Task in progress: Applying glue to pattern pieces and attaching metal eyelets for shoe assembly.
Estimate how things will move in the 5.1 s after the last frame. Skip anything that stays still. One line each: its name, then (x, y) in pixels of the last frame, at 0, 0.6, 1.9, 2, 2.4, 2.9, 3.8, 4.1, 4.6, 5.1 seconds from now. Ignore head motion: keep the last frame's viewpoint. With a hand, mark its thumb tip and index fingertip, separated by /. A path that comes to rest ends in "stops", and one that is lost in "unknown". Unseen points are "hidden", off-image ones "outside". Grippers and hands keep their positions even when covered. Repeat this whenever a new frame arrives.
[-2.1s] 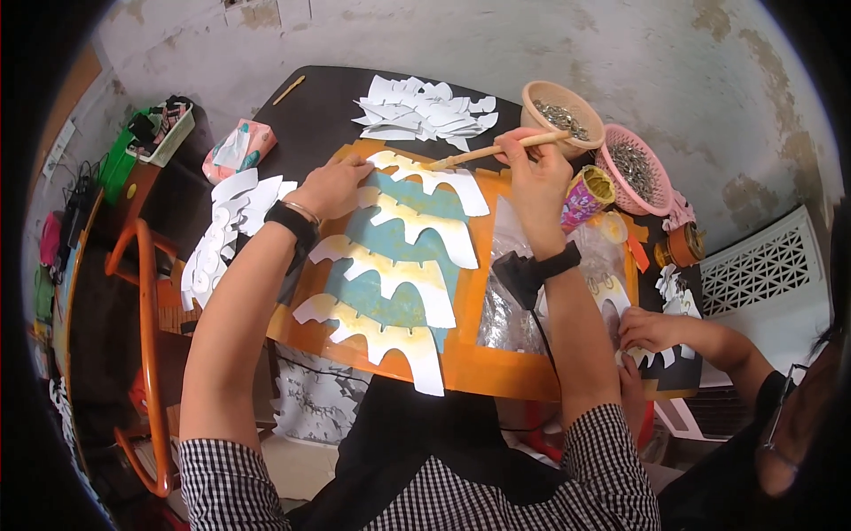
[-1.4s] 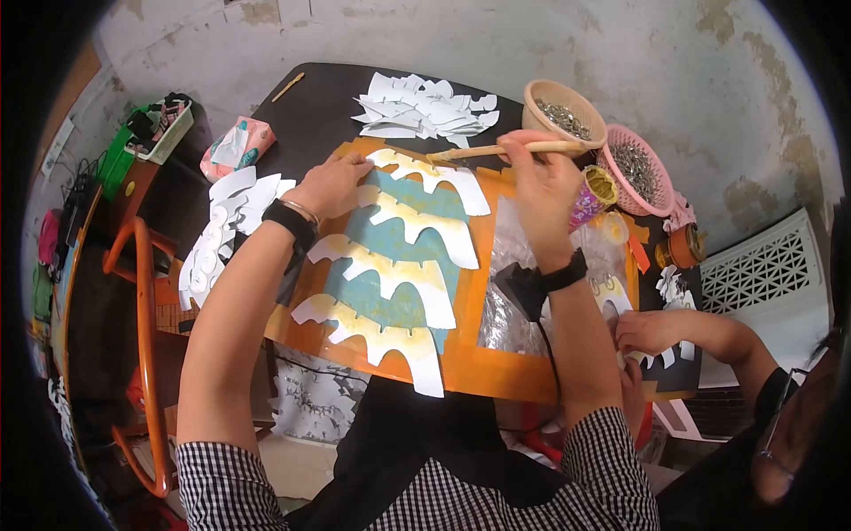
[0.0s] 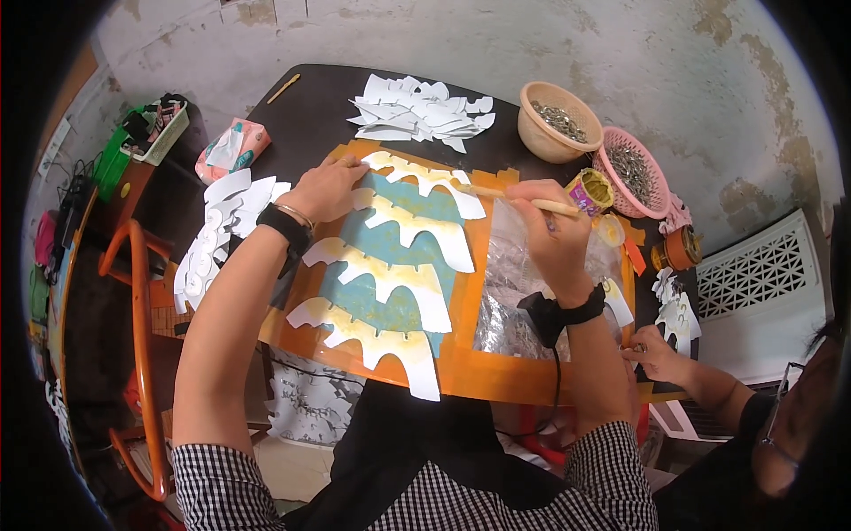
long wooden glue brush: (519, 199) (501, 240) (522, 204) (547, 202) (568, 205) (510, 192) (511, 204) (514, 200) stops
right hand: (519, 201)/(519, 196) (514, 264)/(497, 248) (531, 236)/(518, 225) (556, 229)/(547, 222) (580, 218)/(580, 210) (517, 204)/(511, 194) (520, 214)/(515, 206) (524, 210)/(519, 202) (526, 207)/(524, 201) (518, 205)/(513, 199)

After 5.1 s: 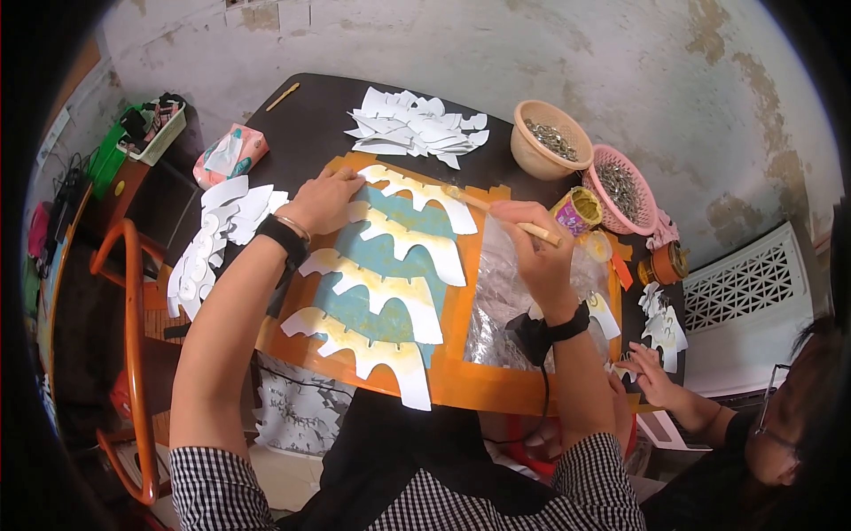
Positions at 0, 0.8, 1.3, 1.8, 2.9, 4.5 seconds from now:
long wooden glue brush: (501, 212) (469, 219) (477, 229) (454, 208) (424, 190) (669, 207)
right hand: (507, 221)/(503, 215) (478, 232)/(470, 228) (489, 245)/(480, 243) (464, 221)/(456, 219) (437, 204)/(426, 200) (689, 195)/(688, 192)

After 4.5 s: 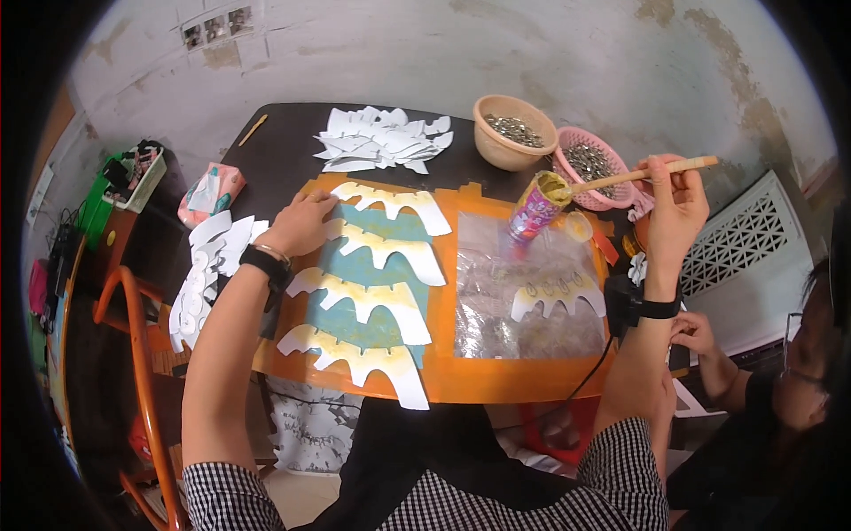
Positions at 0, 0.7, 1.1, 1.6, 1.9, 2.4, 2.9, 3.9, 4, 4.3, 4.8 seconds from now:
long wooden glue brush: (633, 175) (607, 174) (463, 163) (420, 164) (426, 164) (435, 160) (432, 165) (443, 171) (442, 172) (441, 172) (465, 199)
right hand: (651, 159)/(651, 157) (652, 162)/(649, 160) (496, 147)/(499, 146) (436, 149)/(441, 153) (439, 147)/(444, 151) (454, 145)/(456, 145) (442, 153)/(445, 153) (447, 163)/(450, 165) (446, 164)/(449, 166) (444, 164)/(447, 165) (476, 199)/(474, 195)

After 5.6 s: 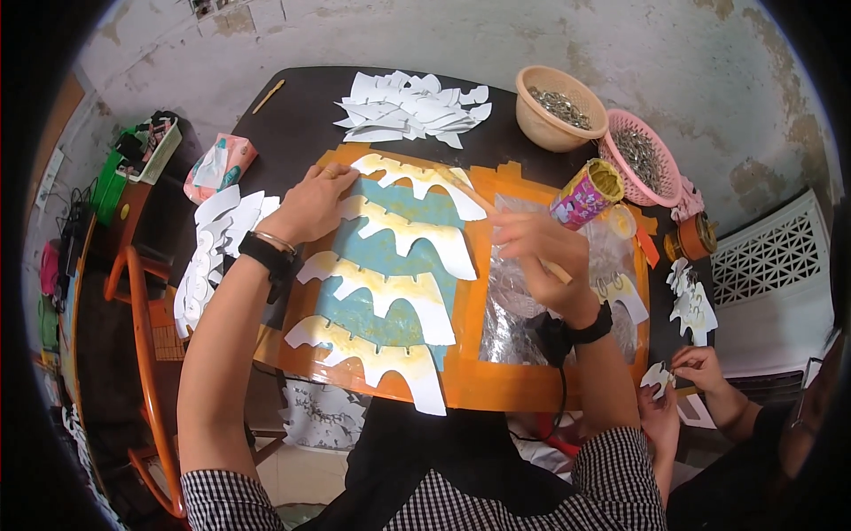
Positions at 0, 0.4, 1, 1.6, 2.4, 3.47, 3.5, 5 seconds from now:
long wooden glue brush: (507, 223) (511, 226) (510, 223) (508, 235) (529, 228) (419, 224) (415, 225) (476, 288)
right hand: (528, 247)/(513, 252) (534, 255)/(526, 262) (535, 248)/(528, 255) (533, 258)/(528, 269) (552, 248)/(547, 254) (473, 214)/(465, 206) (471, 217)/(463, 210) (545, 266)/(536, 270)

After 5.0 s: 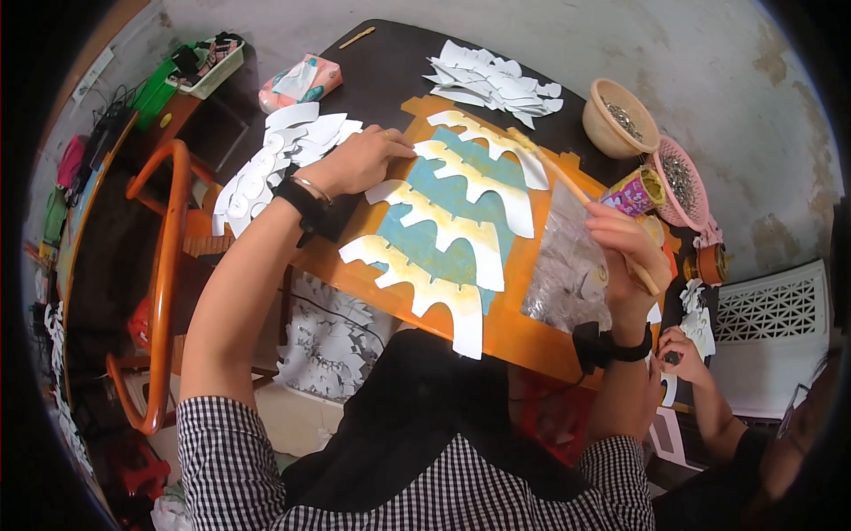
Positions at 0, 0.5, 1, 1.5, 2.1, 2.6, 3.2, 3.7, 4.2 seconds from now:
long wooden glue brush: (588, 204) (717, 245) (733, 239) (723, 235) (717, 232) (669, 240) (641, 232) stops
translucent glue can lid: (652, 233) (652, 233) (652, 233) (652, 233) (652, 233) (652, 233) (647, 229) (652, 213) (683, 196)
left hand: (380, 161)/(410, 155) (378, 181)/(404, 153) (331, 235)/(338, 207) (347, 238)/(352, 217) (339, 240)/(345, 225) stops
right hand: (601, 235)/(596, 234) (689, 247)/(697, 237) (768, 246)/(759, 238) (575, 104)/(575, 80) (734, 210)/(736, 221) (688, 224)/(694, 233) (634, 227)/(657, 226) (642, 207)/(650, 207) (682, 195)/(683, 187)

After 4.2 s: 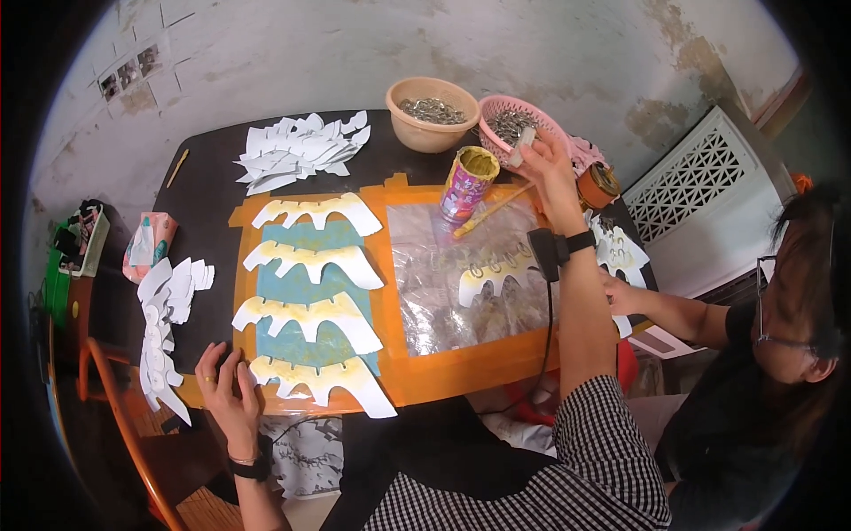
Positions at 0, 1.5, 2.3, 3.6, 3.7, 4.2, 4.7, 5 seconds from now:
translucent glue can lid: (523, 146) (479, 156) stops
handful of metal eyelet rings: hidden hidden hidden (464, 102) (397, 195) (354, 317) (373, 321) (380, 329)
left hand: (237, 369)/(234, 356) (215, 360)/(210, 343) (210, 366)/(203, 349) (317, 283)/(368, 260) (329, 254)/(378, 237) (329, 290)/(353, 260) (354, 291)/(374, 264) (360, 303)/(376, 275)
right hand: (522, 145)/(524, 134) (540, 111)/(542, 107) (515, 149)/(520, 145) (475, 113)/(461, 100) (415, 196)/(392, 186) (372, 328)/(336, 309) (395, 307)/(380, 294) (412, 304)/(404, 294)

